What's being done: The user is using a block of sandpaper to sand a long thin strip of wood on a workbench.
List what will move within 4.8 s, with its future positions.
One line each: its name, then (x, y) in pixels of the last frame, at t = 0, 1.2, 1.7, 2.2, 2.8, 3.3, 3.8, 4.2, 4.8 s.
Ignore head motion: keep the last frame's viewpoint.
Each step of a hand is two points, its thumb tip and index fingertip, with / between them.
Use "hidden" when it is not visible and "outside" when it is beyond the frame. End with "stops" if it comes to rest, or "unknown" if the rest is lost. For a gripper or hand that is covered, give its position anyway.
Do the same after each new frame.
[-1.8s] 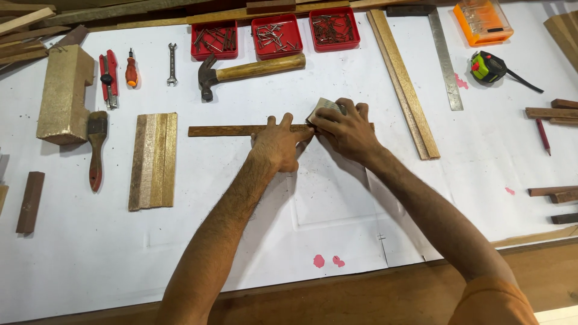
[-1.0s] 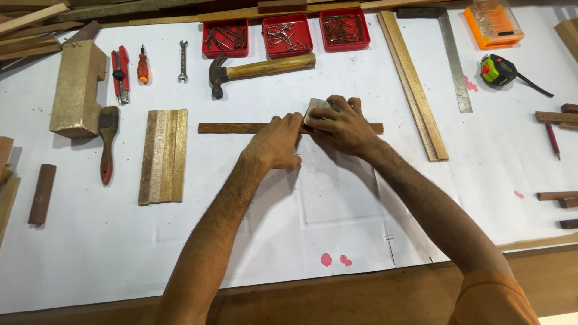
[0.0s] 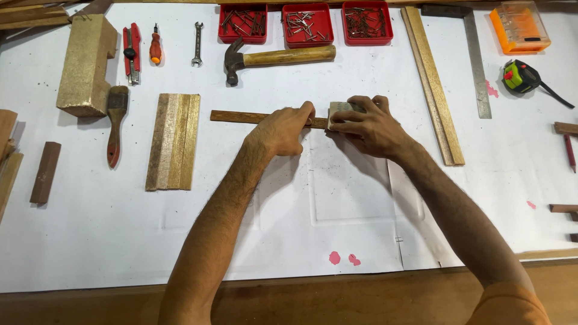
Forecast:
long thin dark wood strip: (303, 122) (307, 118) (307, 119) (309, 120) (314, 122) (346, 126) (346, 141) (337, 139) (335, 139)
sandpaper block: (344, 116) (357, 108) (393, 105) (406, 104) (445, 110) (443, 122) (381, 138) (347, 140) (345, 137)
left hand: (293, 149)/(308, 117) (308, 142)/(324, 109) (334, 153)/(340, 122) (329, 154)/(342, 123) (331, 129)/(342, 116) (347, 148)/(352, 144) (334, 153)/(349, 149) (338, 183)/(326, 168) (336, 187)/(321, 170)
right hand: (342, 140)/(331, 129) (348, 130)/(343, 116) (381, 126)/(377, 112) (392, 121)/(390, 110) (437, 121)/(436, 111) (437, 136)/(435, 124) (380, 155)/(375, 144) (339, 157)/(338, 147) (336, 157)/(336, 144)

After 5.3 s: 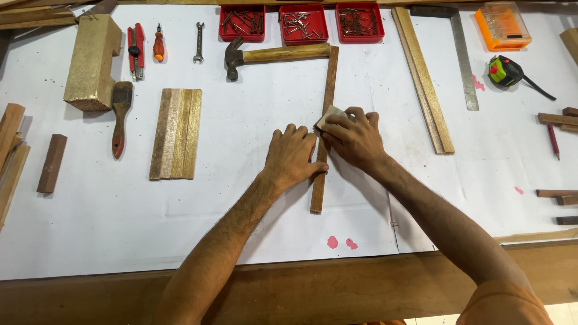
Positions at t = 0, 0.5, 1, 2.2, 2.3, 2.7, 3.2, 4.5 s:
sandpaper block: (333, 121) (334, 131) (334, 119) (330, 109) (331, 111) (328, 128) (333, 107) (357, 106)
left hand: (328, 172)/(309, 150) (328, 172)/(309, 151) (327, 170)/(308, 155) (326, 170)/(307, 158) (327, 170)/(307, 158) (324, 171)/(308, 154) (327, 169)/(305, 160) (330, 157)/(311, 143)
right hand: (324, 139)/(325, 129) (326, 151)/(325, 138) (326, 137)/(328, 127) (324, 125)/(325, 118) (323, 128)/(323, 120) (320, 146)/(320, 136) (325, 123)/(325, 115) (352, 114)/(348, 110)

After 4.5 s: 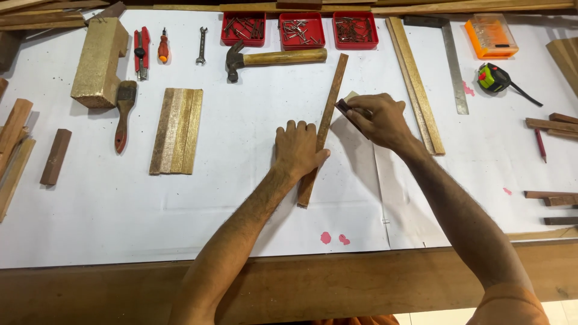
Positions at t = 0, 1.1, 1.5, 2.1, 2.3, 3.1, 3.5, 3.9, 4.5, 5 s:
long thin dark wood strip: (324, 127) (274, 136) (279, 138) (279, 139) (279, 139) (289, 139) stops
sandpaper block: (353, 107) (286, 130) (293, 133) (281, 127) (279, 125) (327, 142) (309, 132) (344, 151) (297, 129) (352, 153)
left hand: (327, 156)/(309, 142) (259, 129)/(260, 131) (256, 126)/(258, 128) (257, 127)/(264, 124) (260, 125)/(263, 119) (285, 139)/(269, 135) (284, 139)/(268, 137) (272, 137)/(269, 140) (271, 133)/(269, 131) (305, 150)/(277, 146)
right hand: (348, 114)/(345, 110) (284, 149)/(279, 139) (292, 152)/(288, 142) (280, 147)/(275, 138) (277, 145)/(273, 136) (323, 163)/(319, 152) (304, 152)/(302, 143) (341, 173)/(336, 163) (287, 150)/(285, 141) (348, 174)/(343, 164)

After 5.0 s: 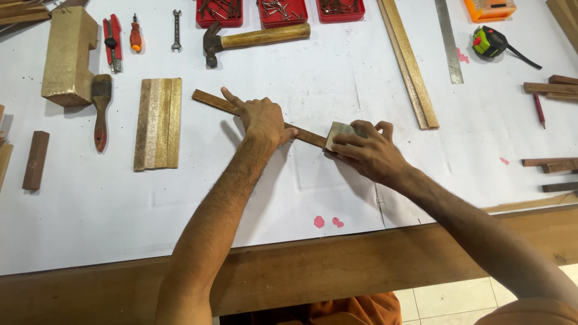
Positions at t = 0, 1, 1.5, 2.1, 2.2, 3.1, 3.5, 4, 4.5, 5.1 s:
sandpaper block: (342, 138) (345, 133) (361, 133) (348, 130) (363, 136) (359, 141) (311, 126) (323, 133) (361, 144) (304, 118)
left hand: (294, 138)/(264, 136) (289, 133)/(258, 131) (293, 135)/(289, 137) (305, 140)/(288, 138) (303, 140)/(287, 139) (296, 122)/(289, 131) (283, 123)/(290, 112) (290, 131)/(290, 121) (283, 128)/(285, 132) (276, 122)/(286, 107)
right hand: (340, 161)/(334, 150) (342, 156)/(335, 146) (357, 157)/(351, 145) (346, 153)/(340, 144) (361, 159)/(354, 149) (358, 164)/(351, 153) (307, 151)/(303, 139) (320, 156)/(316, 147) (358, 165)/(353, 154) (300, 141)/(295, 128)

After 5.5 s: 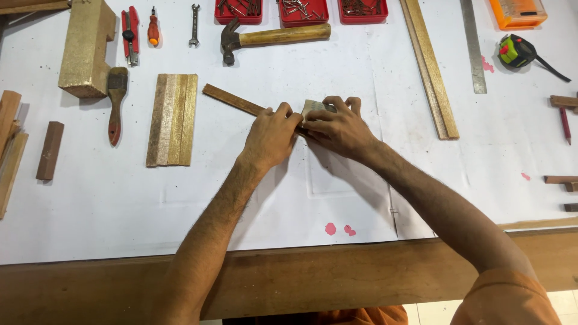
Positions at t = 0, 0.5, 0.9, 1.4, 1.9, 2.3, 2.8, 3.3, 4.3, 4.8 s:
long thin dark wood strip: (286, 124) (286, 121) (280, 119) (271, 122) (263, 122) (264, 119) (265, 119) (273, 119) (242, 103) (228, 114)
sandpaper block: (318, 116) (381, 141) (376, 141) (330, 129) (279, 107) (306, 121) (286, 114) (351, 119) (340, 101) (313, 99)
left hand: (295, 134)/(297, 118) (291, 126)/(293, 124) (274, 122)/(276, 109) (257, 120)/(259, 112) (257, 123)/(256, 114) (255, 121)/(257, 113) (255, 120)/(257, 113) (255, 116)/(256, 113) (229, 117)/(224, 108) (220, 127)/(213, 115)
right hand: (309, 140)/(306, 128) (376, 162)/(373, 150) (371, 164)/(367, 152) (326, 151)/(322, 141) (273, 128)/(273, 120) (300, 147)/(296, 135) (288, 138)/(280, 128) (349, 138)/(347, 127) (336, 113)/(336, 104) (309, 112)/(310, 101)

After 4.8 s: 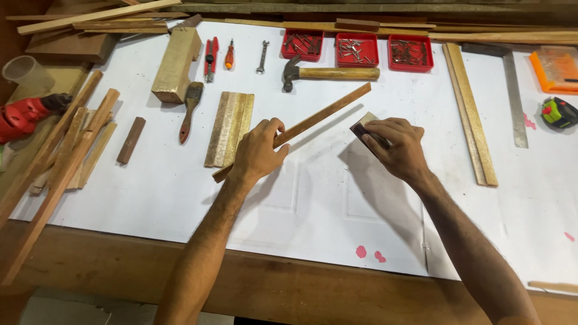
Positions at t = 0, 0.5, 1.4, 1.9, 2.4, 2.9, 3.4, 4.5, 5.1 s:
long thin dark wood strip: (294, 132) (252, 120) (254, 138) (250, 140) (248, 141) (248, 144) (241, 142) (235, 147) (233, 150)
sandpaper block: (369, 129) (329, 132) (295, 132) (280, 131) (278, 129) (278, 129) (276, 129) (280, 136) (280, 136)
small silver wrench: (263, 57) (263, 57) (263, 57) (261, 58) (255, 57) (248, 57) (248, 57) (233, 47) (224, 48)
left hand: (284, 142)/(281, 131) (249, 142)/(238, 136) (260, 145)/(249, 142) (253, 144)/(247, 146) (250, 144)/(246, 146) (254, 147)/(241, 126) (251, 146)/(235, 123) (235, 110)/(225, 98) (241, 111)/(234, 111)
right hand: (365, 139)/(366, 130) (328, 142)/(326, 133) (294, 142)/(294, 134) (280, 141)/(280, 132) (277, 140)/(277, 132) (277, 140)/(277, 131) (275, 143)/(277, 136) (232, 71)/(238, 57) (250, 72)/(246, 67)

